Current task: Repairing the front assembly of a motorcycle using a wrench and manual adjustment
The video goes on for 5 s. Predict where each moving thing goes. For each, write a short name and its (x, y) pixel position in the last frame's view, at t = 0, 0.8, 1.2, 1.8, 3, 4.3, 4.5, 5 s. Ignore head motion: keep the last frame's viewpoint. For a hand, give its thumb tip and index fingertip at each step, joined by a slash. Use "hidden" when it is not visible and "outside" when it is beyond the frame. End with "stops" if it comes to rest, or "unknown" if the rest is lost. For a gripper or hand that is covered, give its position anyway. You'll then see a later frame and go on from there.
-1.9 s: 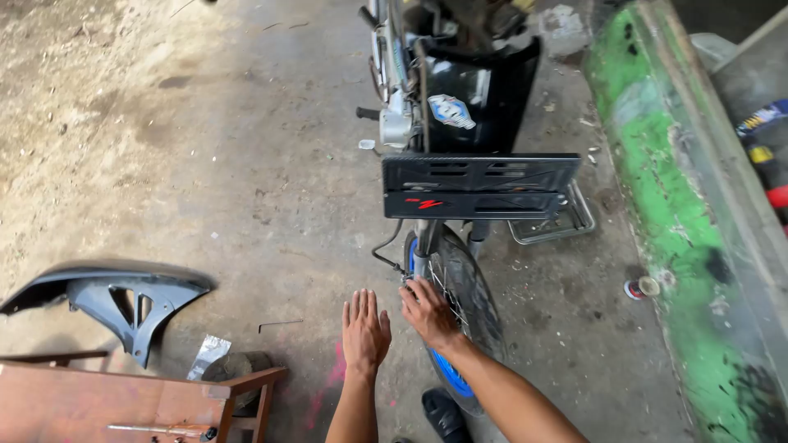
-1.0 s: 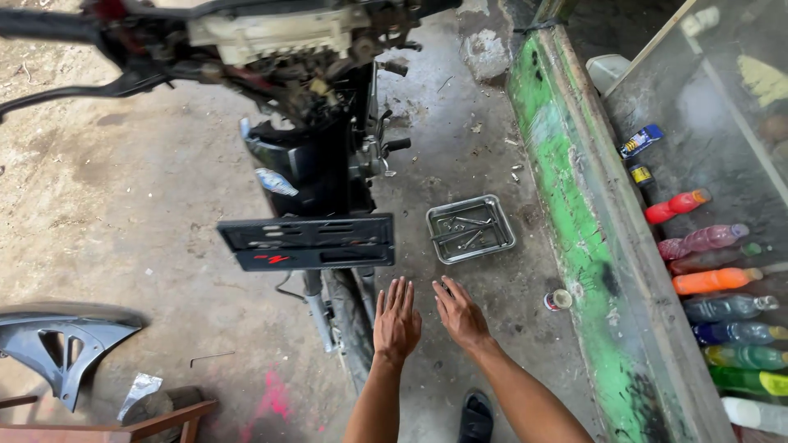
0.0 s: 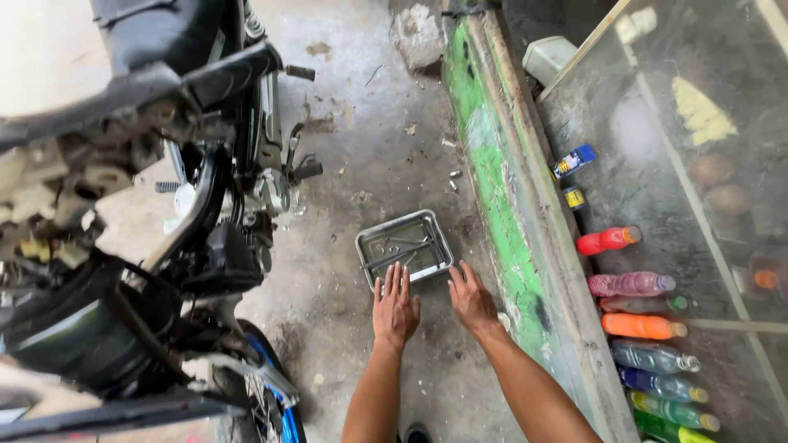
left hand: (416, 300)/(404, 268) (417, 234)/(399, 217) (407, 236)/(392, 221) (402, 234)/(388, 220) (404, 243)/(389, 229) (405, 256)/(390, 245) stops
right hand: (451, 282)/(450, 267) (434, 217)/(429, 208) (418, 226)/(414, 217) (418, 229)/(416, 221) (454, 245)/(450, 233) (452, 251)/(448, 246) (455, 249)/(451, 244) (477, 248)/(474, 240)

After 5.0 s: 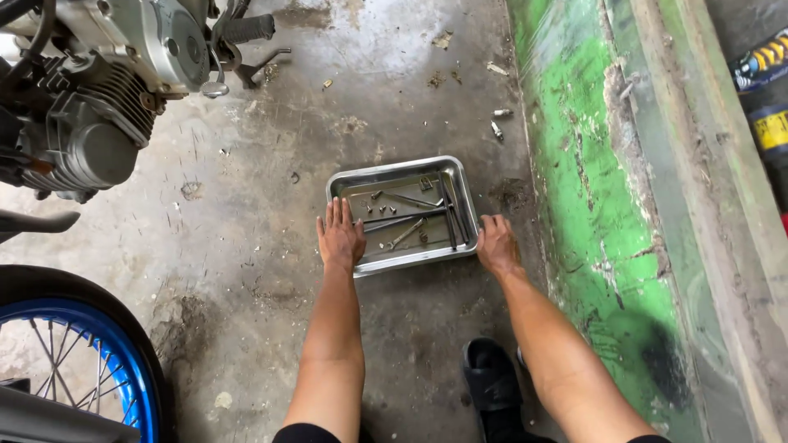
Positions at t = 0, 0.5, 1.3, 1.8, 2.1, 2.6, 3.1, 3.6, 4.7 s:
small silver wrench: (406, 234) (406, 234) hidden hidden hidden (390, 218) (382, 217) (325, 166) outside
left hand: (361, 224)/(344, 201) (364, 223)/(348, 198) (340, 213)/(319, 189) (338, 215)/(319, 191) (336, 217)/(317, 193) (337, 215)/(319, 189) (327, 222)/(313, 189) (240, 184)/(217, 148) outside
right hand: (483, 232)/(481, 219) (441, 237)/(440, 222) (396, 228)/(391, 228) (397, 229)/(393, 225) (400, 228)/(394, 218) (401, 230)/(387, 218) (380, 231)/(381, 220) (314, 178)/(316, 169) outside

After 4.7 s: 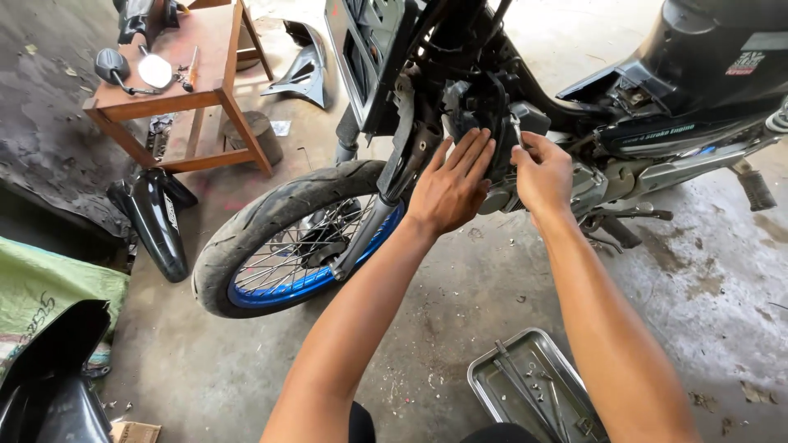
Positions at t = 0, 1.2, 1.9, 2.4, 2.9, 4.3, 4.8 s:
small silver wrench: (518, 134) (445, 78) (429, 64) (424, 42) (415, 48) (410, 53) (410, 57)
left hand: (487, 181)/(492, 139) (358, 71)/(341, 57) outside outside outside outside outside
right hand: (513, 149)/(517, 137) (450, 83)/(445, 74) (435, 77)/(430, 60) (433, 58)/(423, 40) (419, 65)/(406, 45) (414, 56)/(411, 58) (415, 62)/(411, 52)

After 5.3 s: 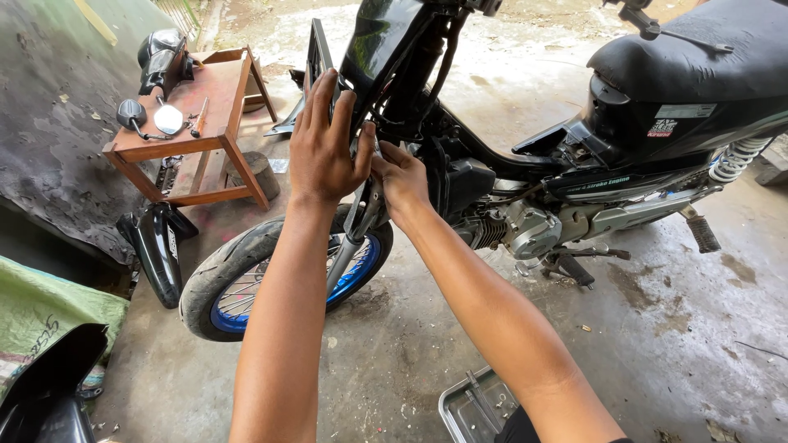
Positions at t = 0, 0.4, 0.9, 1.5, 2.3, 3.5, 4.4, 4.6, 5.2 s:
small silver wrench: (377, 150) (376, 142) (375, 141) (374, 132) (375, 131) (387, 171) (347, 147) stops
left hand: (368, 122)/(352, 94) (363, 120)/(353, 93) (360, 116)/(347, 91) (346, 113)/(347, 84) (342, 105)/(347, 82) (325, 107)/(327, 82) (313, 114)/(319, 81) (313, 110)/(318, 79) (299, 99)/(300, 59)
right hand: (374, 156)/(379, 145) (384, 151)/(371, 138) (380, 150)/(375, 132) (382, 142)/(369, 143) (380, 139)/(381, 145) (398, 175)/(382, 192) (348, 141)/(339, 149) (342, 151)/(327, 146) (356, 146)/(348, 154)

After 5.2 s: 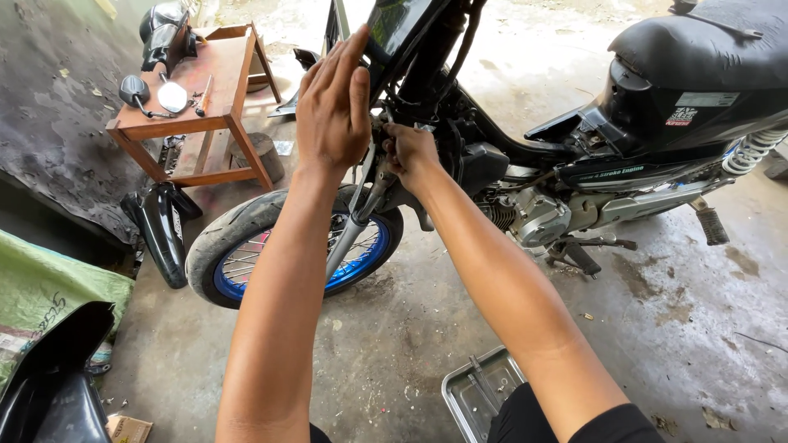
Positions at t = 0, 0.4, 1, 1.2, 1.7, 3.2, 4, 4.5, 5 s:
small silver wrench: (385, 126) (394, 122) (400, 122) (402, 120) (381, 126) (383, 119) hidden hidden hidden
motorcycle front fork and blue-rimmed wheel assembly: (353, 221) (353, 221) (353, 221) (353, 221) (353, 221) (353, 221) (351, 216) (343, 210) (336, 203)
left hand: (362, 72)/(362, 30) (362, 70)/(366, 40) (359, 74)/(359, 52) stops
right hand: (393, 125)/(386, 132) (399, 122)/(388, 131) (412, 121)/(405, 132) (418, 115)/(405, 127) (382, 125)/(371, 138) (367, 115)/(365, 122) (381, 125)/(371, 121) (385, 117)/(371, 124) (380, 111)/(369, 117)

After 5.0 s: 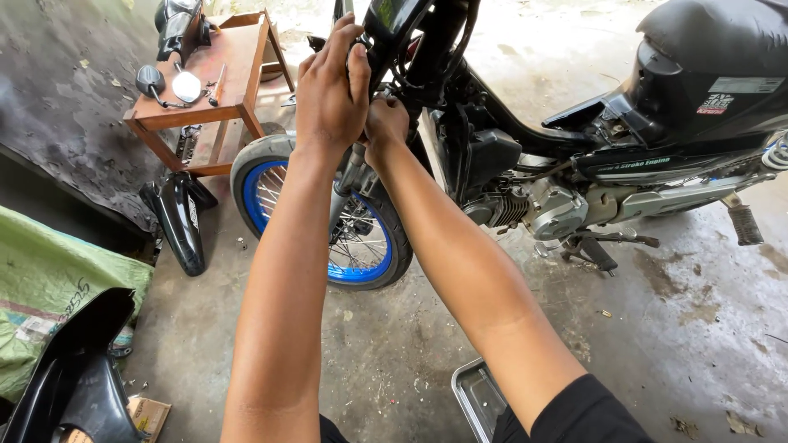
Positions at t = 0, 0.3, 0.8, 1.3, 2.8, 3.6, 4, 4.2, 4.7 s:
small silver wrench: hidden hidden (375, 100) (394, 109) (412, 112) stops
motorcycle front fork and blue-rimmed wheel assembly: (341, 191) (338, 187) (339, 181) (335, 179) (355, 178) (375, 179) (367, 180) (361, 178) (349, 179)
left hand: (359, 50)/(359, 28) (359, 46)/(363, 24) (353, 49)/(363, 29) (352, 49)/(363, 24) (364, 50)/(370, 31) (375, 50)/(384, 32) (371, 50)/(379, 30) (368, 46)/(380, 28) (365, 53)/(378, 25)
right hand: (382, 93)/(371, 100) (368, 90)/(366, 101) (358, 112)/(365, 109) (393, 127)/(389, 117) (429, 122)/(416, 115) (434, 111)/(422, 107) stops

